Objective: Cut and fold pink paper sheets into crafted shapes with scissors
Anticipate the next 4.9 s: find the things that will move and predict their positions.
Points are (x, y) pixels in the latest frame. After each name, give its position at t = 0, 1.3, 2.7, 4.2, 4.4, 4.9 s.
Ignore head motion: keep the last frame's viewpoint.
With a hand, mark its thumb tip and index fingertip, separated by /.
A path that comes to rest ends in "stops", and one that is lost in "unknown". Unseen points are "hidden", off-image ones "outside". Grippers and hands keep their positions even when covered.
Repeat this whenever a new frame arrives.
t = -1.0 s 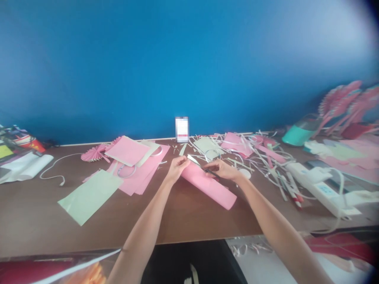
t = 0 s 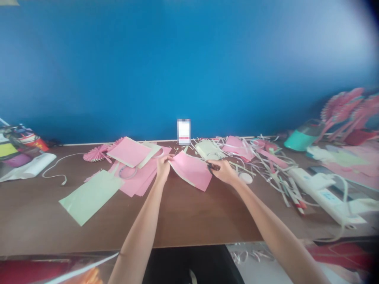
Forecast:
pink paper sheet with green backing: (192, 170) (197, 172) (177, 165) stops
black-handled scissors: (213, 166) (218, 160) (223, 163) stops
left hand: (169, 163)/(174, 160) (185, 160)/(185, 159) (194, 168)/(194, 163) (195, 173)/(195, 174) stops
right hand: (208, 170)/(205, 166) (214, 163)/(213, 157) (202, 166)/(199, 163) (200, 174)/(204, 179) stops

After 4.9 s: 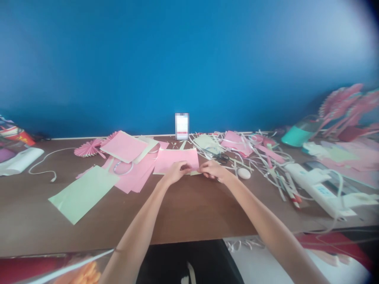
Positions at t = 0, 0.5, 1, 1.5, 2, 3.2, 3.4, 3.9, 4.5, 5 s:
pink paper sheet with green backing: (175, 160) (175, 160) (175, 160) (175, 160) (175, 160) (178, 152) (180, 158) (179, 158) (184, 164) (179, 186)
black-handled scissors: (221, 158) (221, 158) (221, 158) (221, 158) (221, 158) (219, 155) (214, 155) (218, 157) (203, 156) (198, 163)
left hand: (193, 169)/(193, 170) (193, 170)/(192, 170) (194, 170)/(192, 170) (194, 171)/(192, 170) (192, 173)/(193, 172) (187, 163)/(190, 163) (186, 162)/(186, 163) (186, 161)/(184, 166) (187, 158)/(186, 162) (198, 167)/(194, 165)
right hand: (198, 171)/(202, 174) (199, 172)/(201, 175) (200, 172)/(201, 175) (199, 172)/(203, 176) (198, 173)/(203, 176) (215, 154)/(212, 155) (223, 159)/(219, 154) (226, 157)/(223, 148) (206, 157)/(202, 150) (199, 164)/(194, 159)

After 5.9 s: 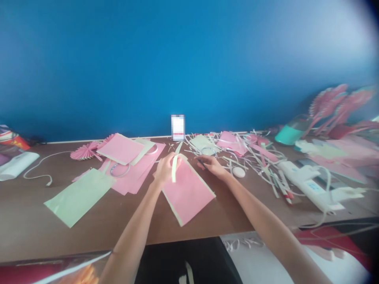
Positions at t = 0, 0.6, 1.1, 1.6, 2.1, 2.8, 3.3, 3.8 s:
right hand: (199, 164)/(195, 159) (199, 172)/(195, 169) stops

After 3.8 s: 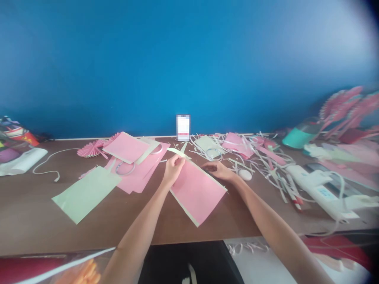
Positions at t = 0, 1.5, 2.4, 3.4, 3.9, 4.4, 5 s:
pink paper sheet with green backing: (197, 191) (198, 195) (199, 194) (201, 195) (200, 196) (201, 198) (200, 200)

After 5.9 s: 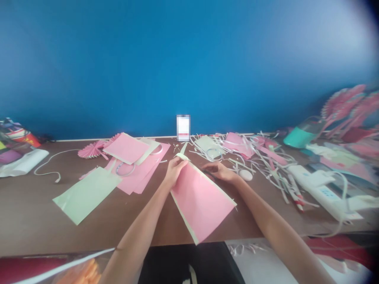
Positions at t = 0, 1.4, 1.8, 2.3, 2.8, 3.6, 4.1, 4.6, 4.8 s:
pink paper sheet with green backing: (201, 202) (206, 195) (207, 196) (205, 198) (203, 201) (204, 201) (204, 190) (195, 174) (196, 178)
black-handled scissors: (209, 169) (212, 167) (212, 168) (211, 168) (211, 168) (210, 168) (212, 164) (209, 160) (204, 165)
left hand: (188, 161)/(188, 164) (186, 159)/(186, 162) (187, 159)/(187, 164) (187, 160)/(187, 164) (187, 161)/(187, 165) (189, 161)/(189, 166) (189, 162)/(189, 164) (178, 157)/(180, 158) (182, 156)/(189, 157)
right hand: (206, 175)/(200, 171) (208, 176)/(201, 169) (208, 176)/(200, 170) (208, 175)/(201, 170) (207, 174)/(201, 169) (207, 173)/(201, 168) (209, 164)/(206, 160) (205, 160)/(205, 153) (200, 164)/(198, 156)

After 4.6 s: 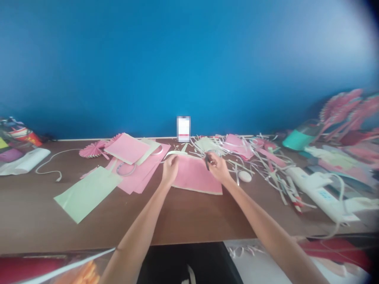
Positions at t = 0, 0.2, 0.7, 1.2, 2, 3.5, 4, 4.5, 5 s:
pink paper sheet with green backing: (194, 174) (196, 178) (199, 181) (200, 179) (195, 172) (199, 180) stops
black-handled scissors: (208, 161) (203, 166) (204, 170) (207, 164) (212, 168) (207, 169) (207, 169) (208, 168) (220, 157)
left hand: (178, 157)/(180, 159) (182, 157)/(189, 158) (196, 168)/(195, 156) (189, 162)/(189, 163) (180, 157)/(181, 155) (185, 159)/(186, 162) (185, 159)/(185, 163) (186, 159)/(187, 162) (183, 158)/(186, 158)
right hand: (205, 161)/(205, 154) (200, 165)/(198, 157) (199, 168)/(194, 161) (204, 161)/(201, 157) (209, 168)/(204, 163) (204, 174)/(198, 169) (205, 174)/(198, 169) (204, 172)/(199, 167) (217, 153)/(219, 148)

